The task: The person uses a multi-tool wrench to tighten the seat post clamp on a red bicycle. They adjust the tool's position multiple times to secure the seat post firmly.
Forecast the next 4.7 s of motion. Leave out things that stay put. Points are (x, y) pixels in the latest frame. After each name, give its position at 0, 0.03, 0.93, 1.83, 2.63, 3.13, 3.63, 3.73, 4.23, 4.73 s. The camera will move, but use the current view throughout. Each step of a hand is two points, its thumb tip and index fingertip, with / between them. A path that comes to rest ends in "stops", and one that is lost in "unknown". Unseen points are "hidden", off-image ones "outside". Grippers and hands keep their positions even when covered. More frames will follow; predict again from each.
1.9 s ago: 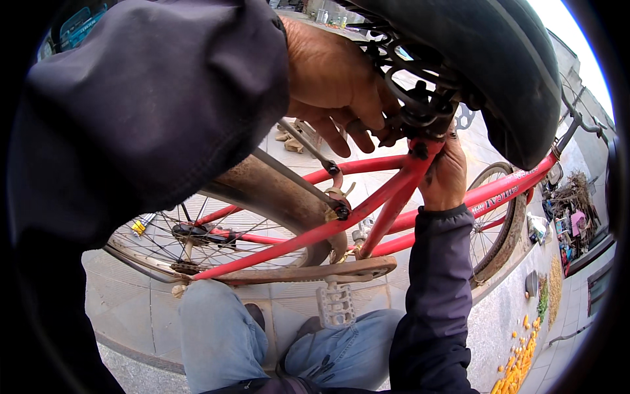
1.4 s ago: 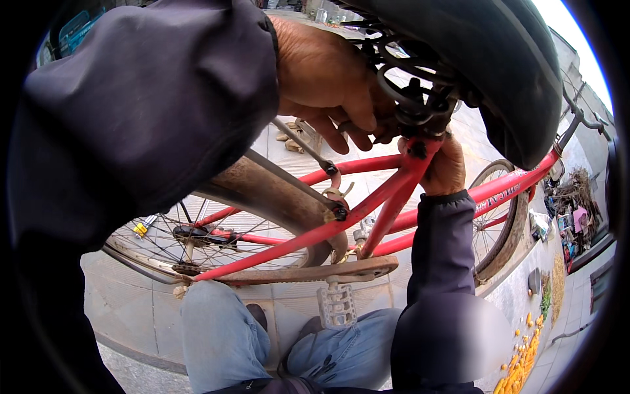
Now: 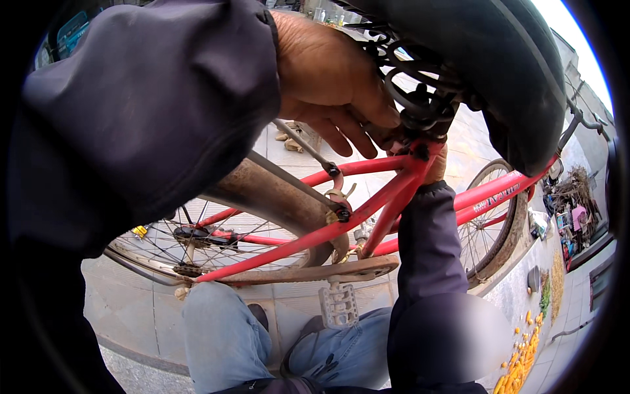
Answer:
flat metal multi-tool wrench: hidden hidden hidden (432, 112) (427, 129) (441, 173) (430, 195) (428, 193) (442, 201) (421, 181)
left hand: (392, 117)/(403, 131) (392, 118)/(402, 131) (398, 130)/(385, 130) (395, 153)/(389, 105) (388, 168)/(398, 109) (391, 164)/(404, 117) (367, 108)/(398, 111) (381, 109)/(409, 113) (386, 102)/(408, 110) (378, 99)/(410, 111)
right hand: (439, 127)/(413, 119) (438, 129)/(413, 120) (450, 127)/(422, 107) (427, 106)/(405, 101) (436, 111)/(414, 111) (453, 159)/(437, 162) (439, 186)/(424, 192) (435, 184)/(420, 190) (452, 192)/(434, 200) (425, 177)/(412, 192)

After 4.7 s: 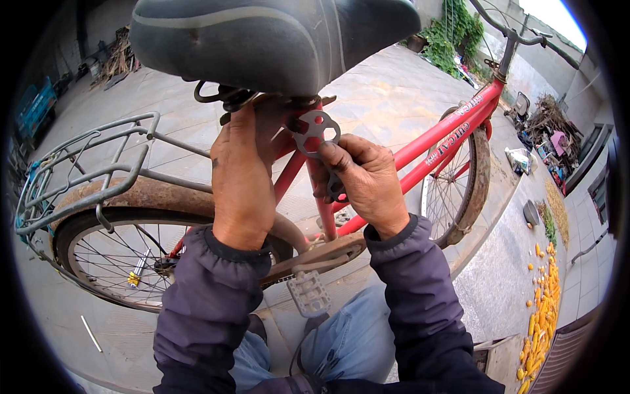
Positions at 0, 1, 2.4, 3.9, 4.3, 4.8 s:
flat metal multi-tool wrench: (324, 151) (312, 152) (310, 151) (330, 129) (358, 129) (309, 150)
left hand: (238, 95)/(284, 92) (249, 99)/(284, 92) (278, 95)/(293, 91) (284, 88)/(300, 83) (278, 84)/(297, 83) (284, 92)/(295, 86)
right hand: (324, 146)/(321, 164) (315, 150)/(308, 168) (309, 152)/(299, 182) (323, 138)/(340, 148) (347, 138)/(355, 157) (305, 154)/(303, 185)

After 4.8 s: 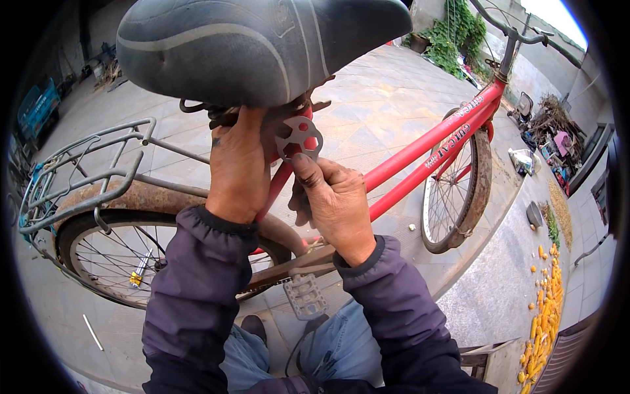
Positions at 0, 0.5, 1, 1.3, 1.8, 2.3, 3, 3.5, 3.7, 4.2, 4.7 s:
flat metal multi-tool wrench: (301, 155) (307, 151) (323, 117) (336, 147) (302, 154) (299, 158) (310, 148) (369, 121) (327, 153) (290, 178) (289, 171)
left hand: (274, 98)/(286, 91) (275, 99)/(288, 89) (265, 94)/(289, 95) (258, 90)/(291, 97) (258, 92)/(286, 96) (269, 100)/(293, 102) (259, 97)/(290, 96) (266, 92)/(294, 98) (259, 89)/(289, 95) (280, 114)/(284, 101) (275, 121)/(282, 95)
right hand: (297, 158)/(296, 189) (300, 153)/(302, 180) (322, 130)/(345, 126) (329, 149)/(336, 184) (299, 157)/(298, 187) (293, 160)/(288, 192) (302, 154)/(314, 183) (359, 131)/(374, 155) (322, 155)/(330, 189) (294, 171)/(275, 202) (291, 165)/(273, 196)

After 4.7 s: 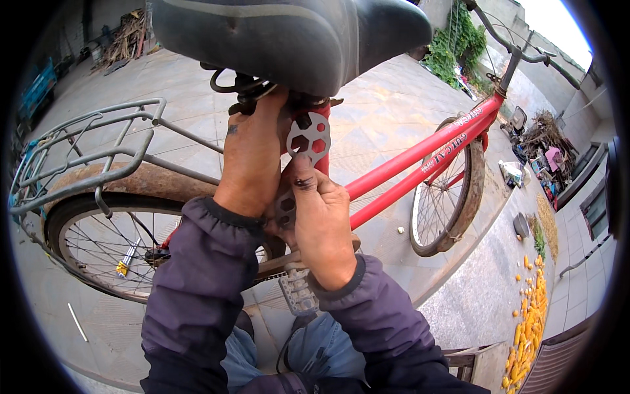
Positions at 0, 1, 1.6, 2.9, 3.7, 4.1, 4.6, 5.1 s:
flat metal multi-tool wrench: (300, 164) (327, 157) (299, 173) (298, 166) (323, 146) (337, 145) (351, 109) (377, 111)
left hand: (290, 113)/(299, 87) (275, 80)/(305, 91) (285, 113)/(292, 84) (287, 113)/(295, 89) (274, 84)/(306, 89) (293, 80)/(317, 93) (283, 82)/(308, 95) (288, 93)/(303, 86)
right hand: (303, 157)/(281, 187) (334, 158)/(328, 189) (303, 166)/(280, 191) (300, 158)/(282, 187) (317, 155)/(325, 176) (332, 147)/(340, 171) (354, 111)/(375, 119) (386, 112)/(391, 130)

